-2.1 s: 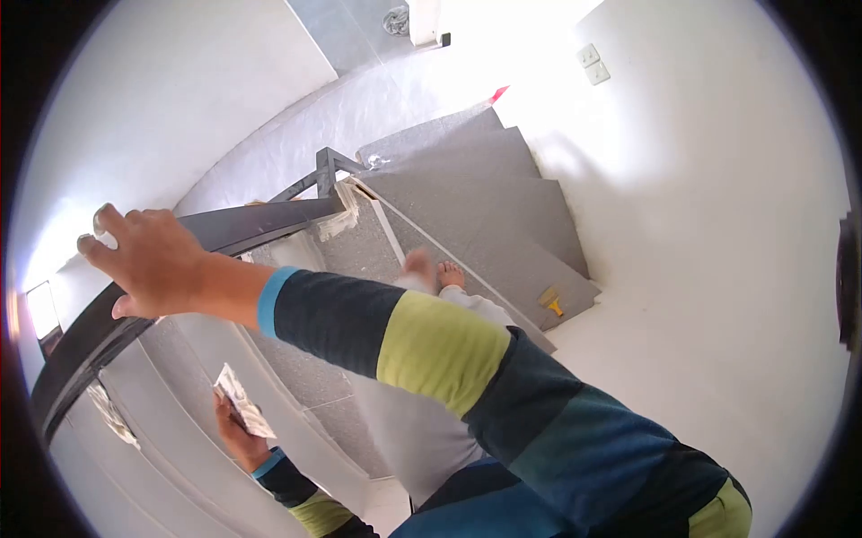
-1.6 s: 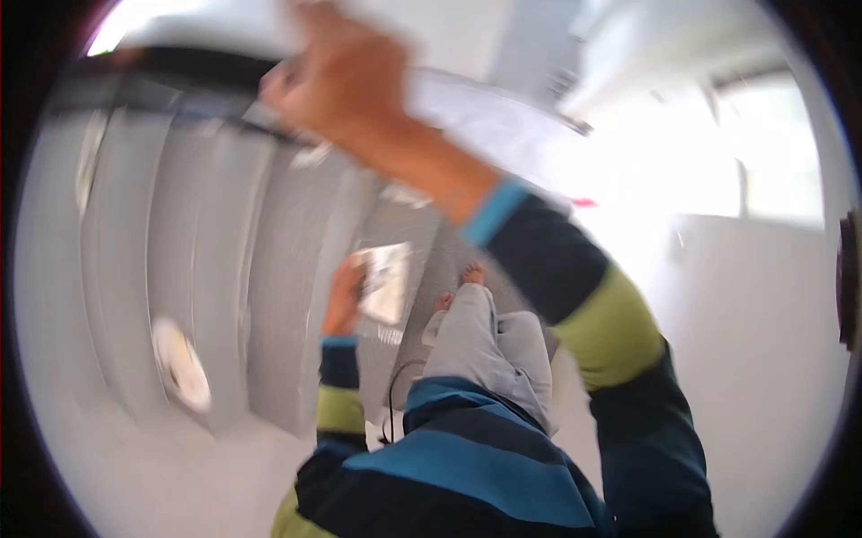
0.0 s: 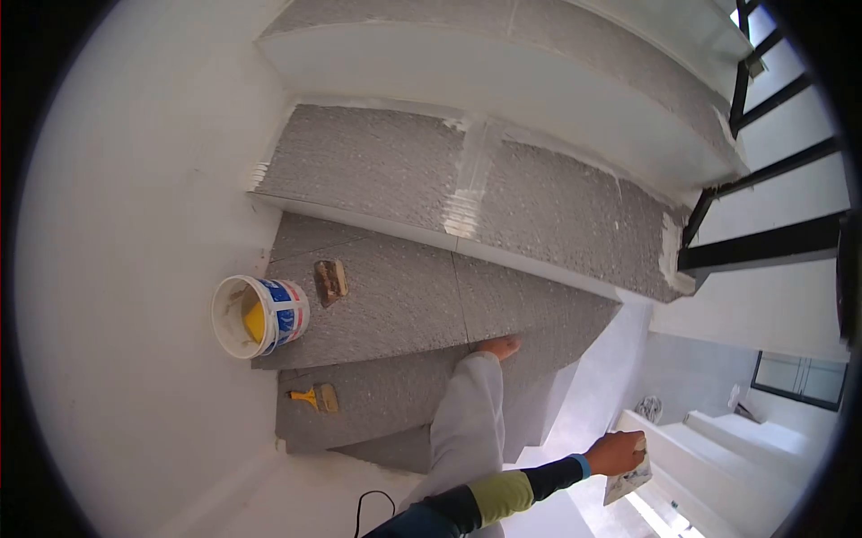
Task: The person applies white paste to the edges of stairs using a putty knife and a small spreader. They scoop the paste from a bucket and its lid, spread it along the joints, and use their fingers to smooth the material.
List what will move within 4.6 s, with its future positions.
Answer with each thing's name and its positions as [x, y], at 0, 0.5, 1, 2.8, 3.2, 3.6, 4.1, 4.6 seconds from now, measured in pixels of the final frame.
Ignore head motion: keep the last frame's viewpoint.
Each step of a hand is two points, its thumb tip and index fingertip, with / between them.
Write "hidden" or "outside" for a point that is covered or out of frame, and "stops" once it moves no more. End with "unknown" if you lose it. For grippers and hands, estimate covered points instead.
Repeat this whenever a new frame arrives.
wide paste-covered putty knife: hidden hidden [650, 420] hidden [646, 425] [638, 423] [636, 374] [617, 357]

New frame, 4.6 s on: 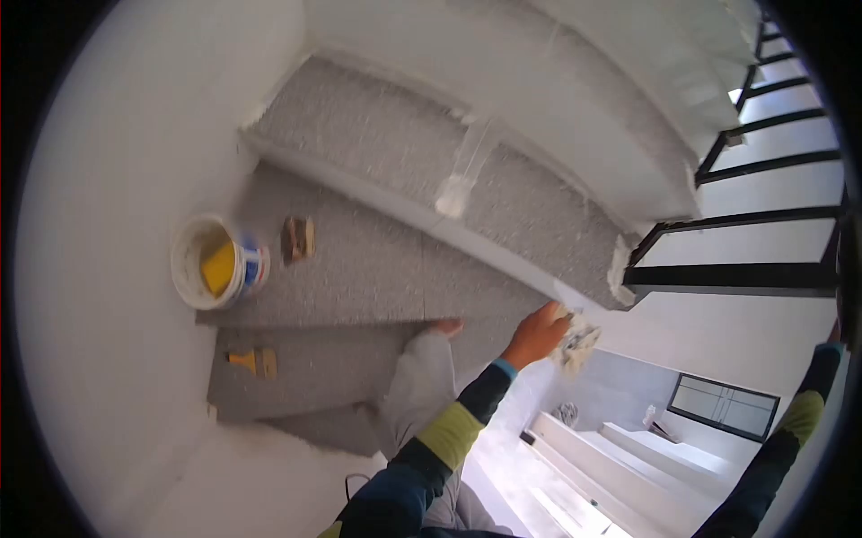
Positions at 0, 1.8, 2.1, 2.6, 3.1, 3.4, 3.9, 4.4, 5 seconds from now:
wide paste-covered putty knife: [575, 343] hidden [399, 122] [406, 125] [411, 226] [334, 316] [343, 282] [388, 338] [467, 361]

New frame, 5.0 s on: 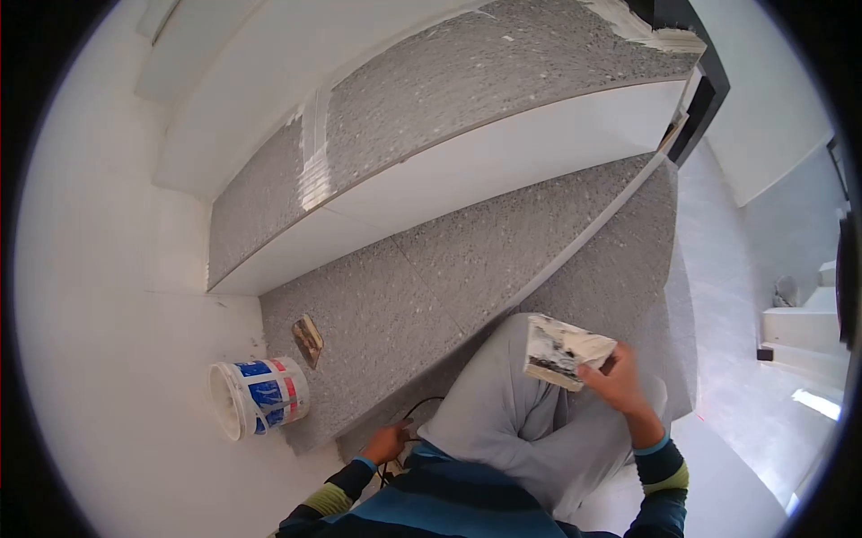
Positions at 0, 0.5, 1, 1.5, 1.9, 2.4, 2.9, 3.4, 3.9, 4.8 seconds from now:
wide paste-covered putty knife: [566, 352] [593, 332] [414, 350] [418, 303] [395, 294] [395, 295] [437, 289] [417, 301] [404, 279] [362, 221]
round white bucket lid: [164, 22] [164, 22] [164, 22] [164, 22] [164, 22] [164, 22] [189, 6] outside outside [481, 94]
left hand: [406, 435]/[408, 423] [368, 497]/[372, 498] [377, 392]/[406, 365] [392, 285]/[419, 281] [376, 272]/[396, 272] [379, 273]/[402, 276] [408, 281]/[434, 281] [397, 276]/[417, 281] [382, 264]/[402, 253] [329, 230]/[353, 202]
right hand: [577, 367]/[576, 345] [604, 351]/[606, 331] [424, 373]/[438, 337] [356, 246]/[378, 171] [167, 20]/outside outside outside unknown

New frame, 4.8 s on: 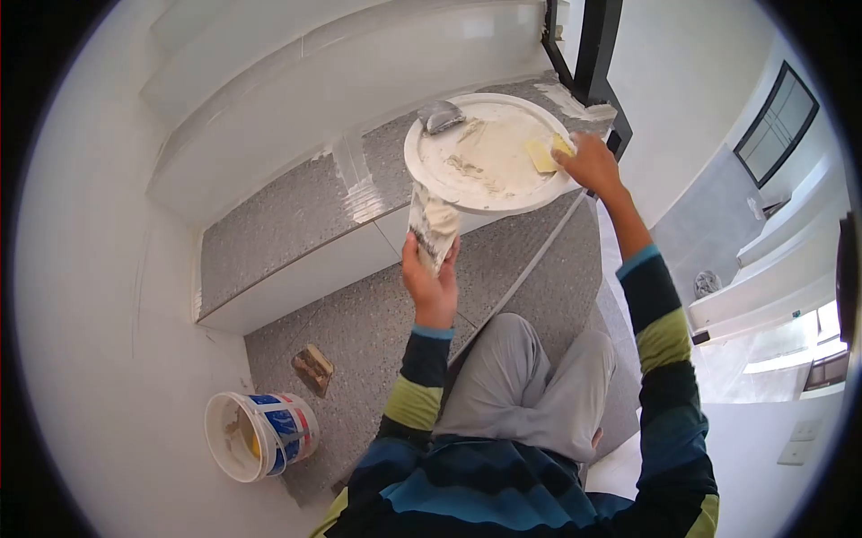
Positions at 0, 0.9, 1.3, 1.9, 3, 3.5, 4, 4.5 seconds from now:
wide paste-covered putty knife: [434, 227] [450, 198] [451, 198] [460, 238] [364, 364] [375, 342] [336, 361] [330, 371]
small yellow spreader: [547, 153] [471, 121] [469, 133] [505, 218] [532, 167] stops
small gray spreader: [440, 117] [440, 117] [440, 117] [440, 117] [429, 115] [409, 332] [403, 248] [356, 252]
left hand: [409, 233]/[422, 215] [420, 205]/[435, 183] [422, 205]/[435, 183] [423, 240]/[443, 225] [341, 364]/[352, 347] [355, 337]/[367, 332] [315, 362]/[320, 349] [311, 373]/[312, 357]
right hand: [560, 149]/[578, 133] [493, 128]/[480, 123] [497, 133]/[484, 127] [512, 221]/[490, 205] [442, 99]/[427, 91] [434, 338]/[400, 328] [403, 267]/[404, 247] [358, 266]/[367, 244]

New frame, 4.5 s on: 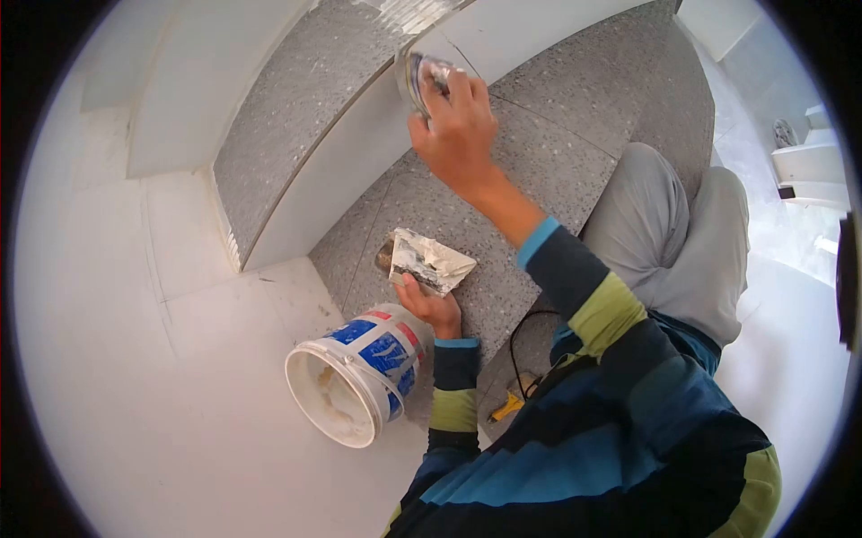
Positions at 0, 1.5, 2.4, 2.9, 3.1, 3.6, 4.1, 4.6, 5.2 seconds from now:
wide paste-covered putty knife: [430, 262] [422, 265] [420, 264] [422, 262] [422, 263] [422, 281] [415, 294] [406, 309] [420, 276]
small gray spreader: [424, 79] [472, 80] [446, 118] [455, 116] [506, 59] [726, 174] [709, 168] [725, 176] [628, 108]
left hand: [405, 274]/[400, 251] [400, 276]/[395, 250] [400, 275]/[396, 249] [404, 273]/[404, 246] [398, 278]/[395, 252] [395, 293]/[388, 270] [398, 298]/[388, 281] [385, 311]/[377, 297] [395, 287]/[389, 265]
right hand: [434, 99]/[440, 62] [466, 101]/[478, 78] [459, 128]/[465, 109] [476, 119]/[483, 103] [492, 84]/[502, 69] [722, 182]/[724, 167] [710, 177]/[710, 165] [723, 180]/[722, 167] [631, 118]/[627, 107]

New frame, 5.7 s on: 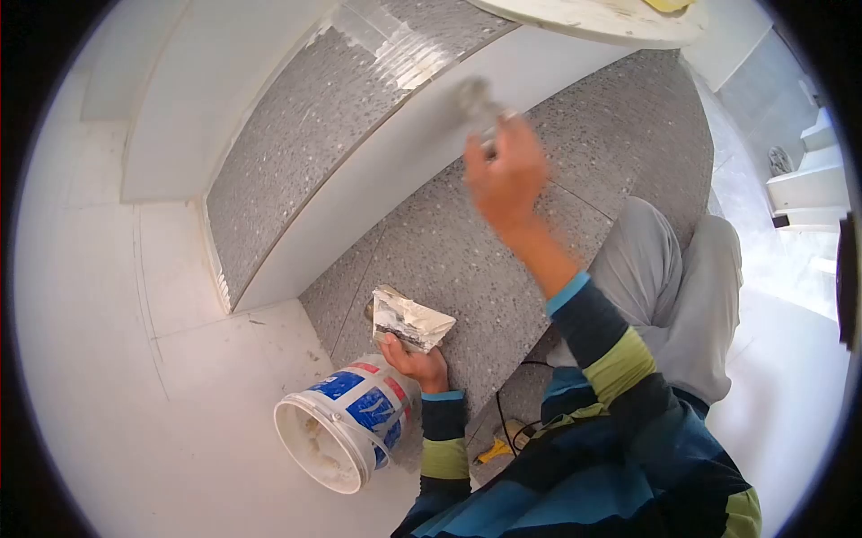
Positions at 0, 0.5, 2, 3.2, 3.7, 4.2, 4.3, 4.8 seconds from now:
wide paste-covered putty knife: [409, 321] [411, 321] [506, 303] [454, 310] [453, 306] [455, 305] [459, 297] [511, 252]
round white bucket lid: [599, 13] [599, 13] [599, 13] outside hidden hidden hidden hidden
small gray spreader: [478, 110] [472, 149] [594, 253] hidden hidden hidden hidden [658, 241]
left hand: [384, 333]/[379, 309] [383, 332]/[379, 306] [481, 310]/[498, 286] [424, 321]/[424, 304] [429, 318]/[432, 306] [428, 316]/[430, 300] [435, 309]/[432, 297] [471, 246]/[480, 221]
right hand: [479, 133]/[490, 108] [466, 171]/[476, 149] [628, 264]/[597, 248] unknown

